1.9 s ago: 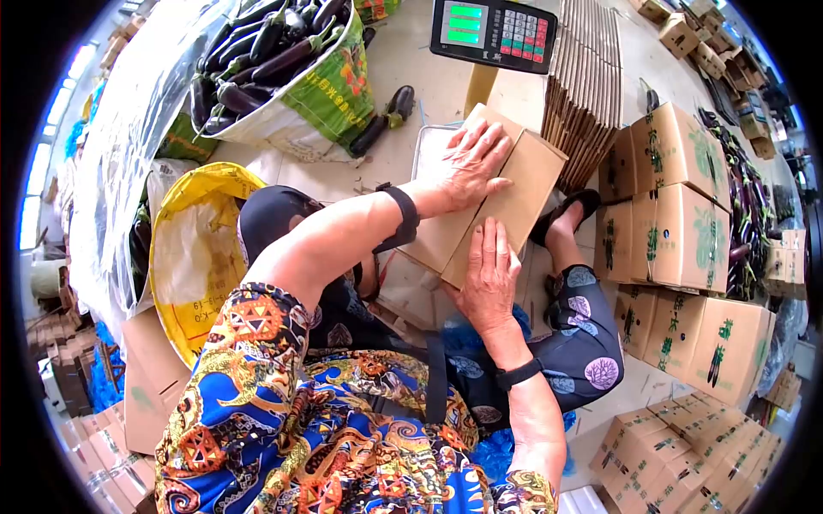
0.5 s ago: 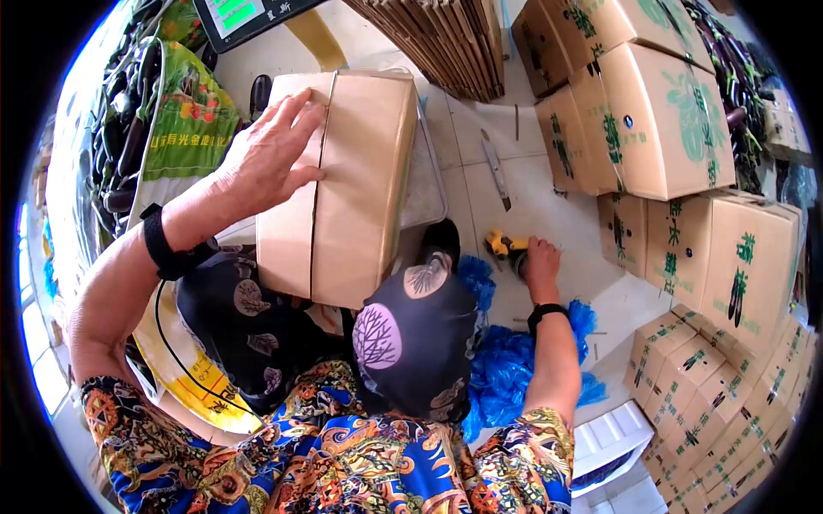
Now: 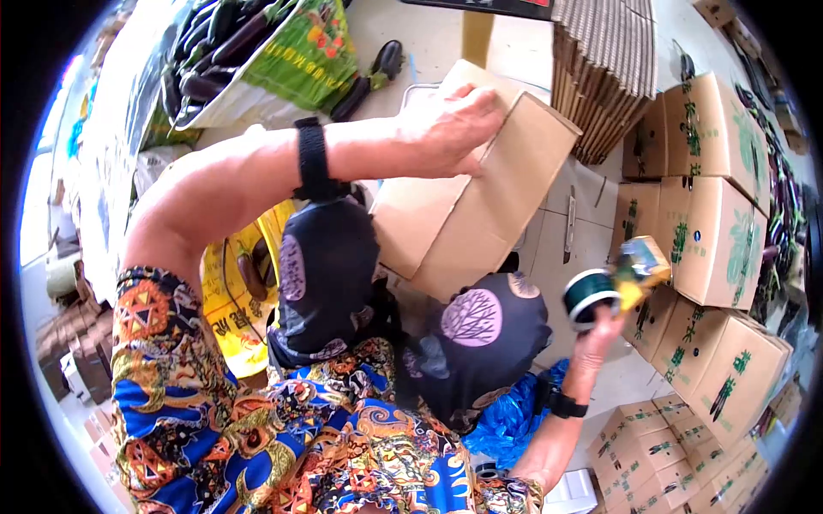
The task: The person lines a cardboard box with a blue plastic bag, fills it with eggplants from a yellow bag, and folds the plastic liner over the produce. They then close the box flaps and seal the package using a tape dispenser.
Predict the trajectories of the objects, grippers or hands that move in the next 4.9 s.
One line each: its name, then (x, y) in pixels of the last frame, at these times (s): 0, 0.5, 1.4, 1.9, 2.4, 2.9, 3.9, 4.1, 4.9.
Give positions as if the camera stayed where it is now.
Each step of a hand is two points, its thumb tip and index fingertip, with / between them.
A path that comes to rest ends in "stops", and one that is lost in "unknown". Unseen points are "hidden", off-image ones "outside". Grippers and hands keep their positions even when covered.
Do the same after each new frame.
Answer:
cardboard box with green print: (476, 186) (482, 189) (424, 169) (424, 169) (467, 174) (473, 180) (469, 194) (470, 193) (472, 183)
yellow tape dispenser: (617, 283) (626, 219) (472, 151) (478, 178) (476, 180) (475, 180) (510, 205) (572, 252) (550, 231)
left hand: (468, 164)/(498, 117) (473, 171)/(502, 122) (414, 95)/(415, 120) (353, 106)/(354, 123) (416, 148)/(407, 153) (426, 127)/(428, 119) (511, 123)/(504, 91) (505, 120)/(505, 89) (445, 141)/(463, 149)
right hand: (603, 299)/(618, 279) (610, 242)/(647, 197) (463, 198)/(501, 138) (481, 219)/(510, 158) (478, 213)/(504, 160) (487, 214)/(508, 158) (532, 242)/(553, 189) (573, 277)/(600, 239) (541, 258)/(578, 218)

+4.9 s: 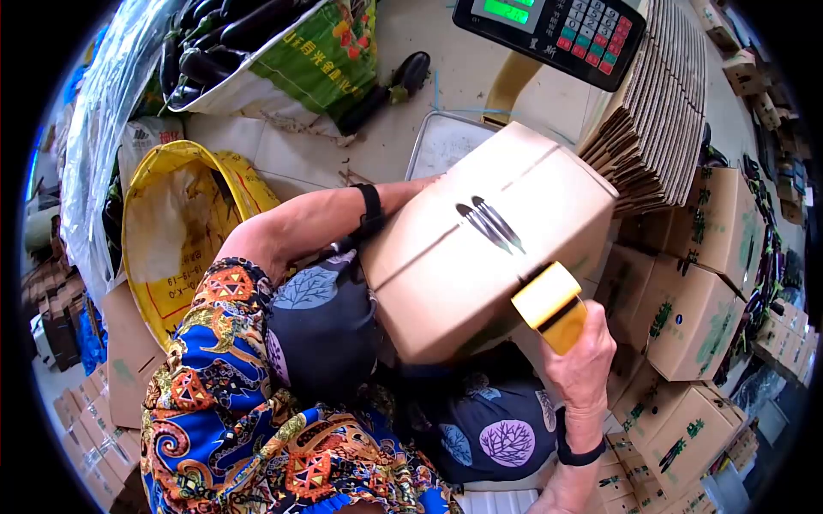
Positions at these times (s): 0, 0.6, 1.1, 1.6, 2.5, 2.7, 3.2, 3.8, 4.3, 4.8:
cardboard box with green print: (486, 242) (446, 211) (452, 204) (464, 212) (466, 211) (452, 196) (452, 188) (447, 185) (460, 193) (531, 268)
yellow tape dispenser: (553, 308) (438, 165) (530, 299) (516, 287) (469, 186) (437, 161) (549, 297) (522, 289) (537, 281) (628, 288)
left hand: (466, 190)/(479, 196) (429, 140)/(447, 125) (423, 131)/(439, 123) (444, 137)/(445, 159) (454, 140)/(466, 125) (431, 137)/(439, 119) (432, 119)/(434, 112) (423, 116)/(430, 112) (438, 129)/(450, 104) (475, 315)/(522, 304)
right hand: (540, 330)/(581, 304) (451, 207)/(486, 170) (518, 318)/(553, 297) (511, 294)/(536, 282) (476, 230)/(518, 192) (453, 209)/(492, 164) (535, 316)/(569, 299) (522, 312)/(546, 295) (533, 292)/(554, 279) (640, 291)/(632, 268)

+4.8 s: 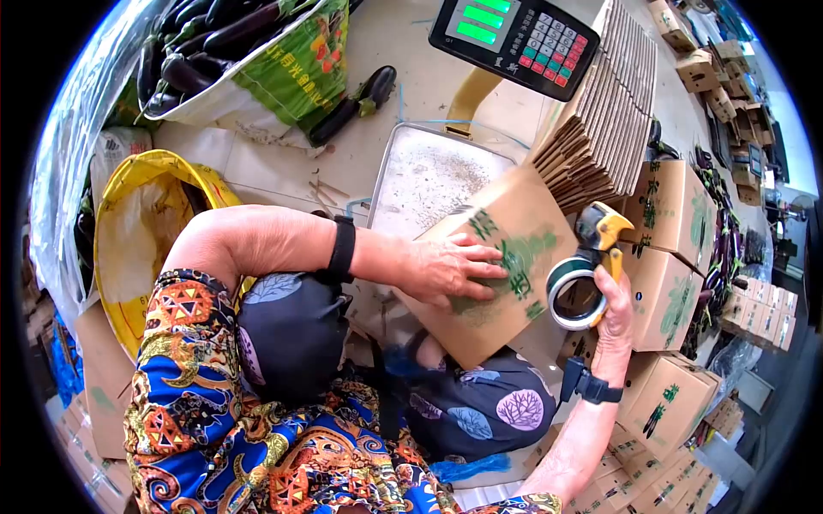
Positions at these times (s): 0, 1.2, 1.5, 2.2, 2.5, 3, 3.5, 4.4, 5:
cardboard box with green print: (495, 263) (435, 233) (456, 229) (462, 244) stops
yellow tape dispenser: (588, 267) (560, 309) (572, 283) (541, 245) (524, 233) (483, 239) (466, 224) (475, 233) (481, 235)
left hand: (452, 305)/(494, 291) (433, 150)/(432, 111) (446, 144)/(445, 130) (515, 194)/(514, 212) (493, 177)/(483, 193) (315, 110)/(314, 124) (340, 132)/(336, 140) (402, 158)/(404, 155) (409, 161)/(411, 155)
right hand: (599, 268)/(590, 250) (580, 315)/(560, 304) (586, 288)/(575, 273) (516, 276)/(565, 236) (501, 269)/(552, 226) (479, 281)/(521, 230) (462, 265)/(499, 217) (459, 266)/(491, 220) (468, 269)/(498, 221)

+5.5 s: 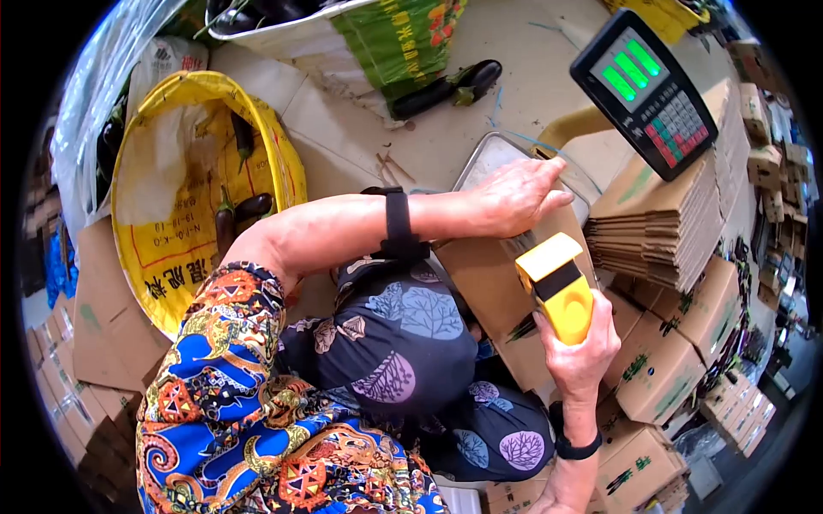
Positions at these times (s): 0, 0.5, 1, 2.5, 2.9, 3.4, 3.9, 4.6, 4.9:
cardboard box with green print: (514, 283) (524, 280) (531, 287) (530, 300) (526, 298) (541, 319) (527, 303) (534, 289) (628, 372)
yellow tape dispenser: (558, 287) (578, 353) (561, 359) (521, 346) (525, 369) stops
left hand: (570, 200)/(558, 171) (543, 192)/(550, 175) (541, 189)/(553, 172) (551, 189)/(544, 172) (547, 232)/(565, 191) (548, 301)/(593, 287) (548, 188)/(554, 188) (527, 184)/(521, 192) (694, 356)/(666, 350)
right hand: (542, 313)/(586, 291) (573, 381)/(611, 367) (555, 379)/(589, 370) (525, 351)/(540, 348) (563, 322)/(609, 320) (581, 334)/(620, 332) (581, 336)/(567, 308) (547, 344)/(530, 322) (573, 437)/(580, 412)

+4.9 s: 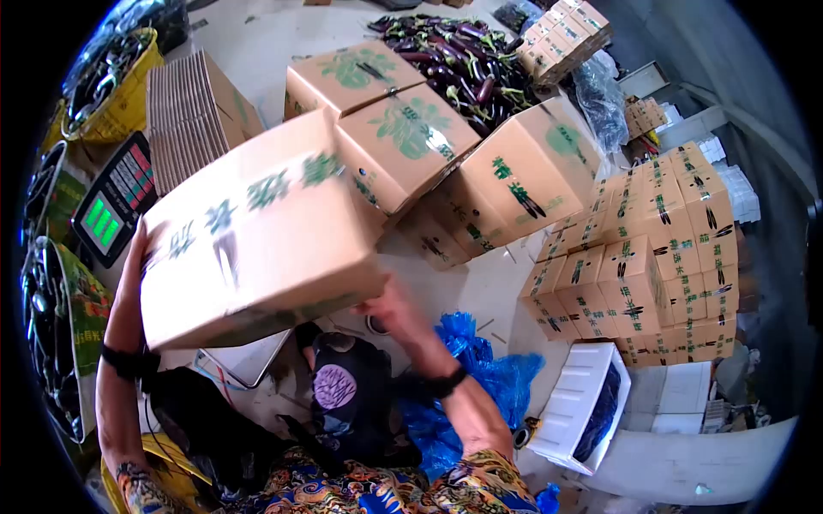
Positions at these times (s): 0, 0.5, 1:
cardboard box with green print: (257, 238) (620, 127) (594, 128)
left hand: (145, 218)/(186, 222) (504, 63)/(497, 103) (552, 138)/(516, 94)
right hand: (373, 292)/(361, 274) (698, 215)/(684, 176) (578, 191)/(607, 179)

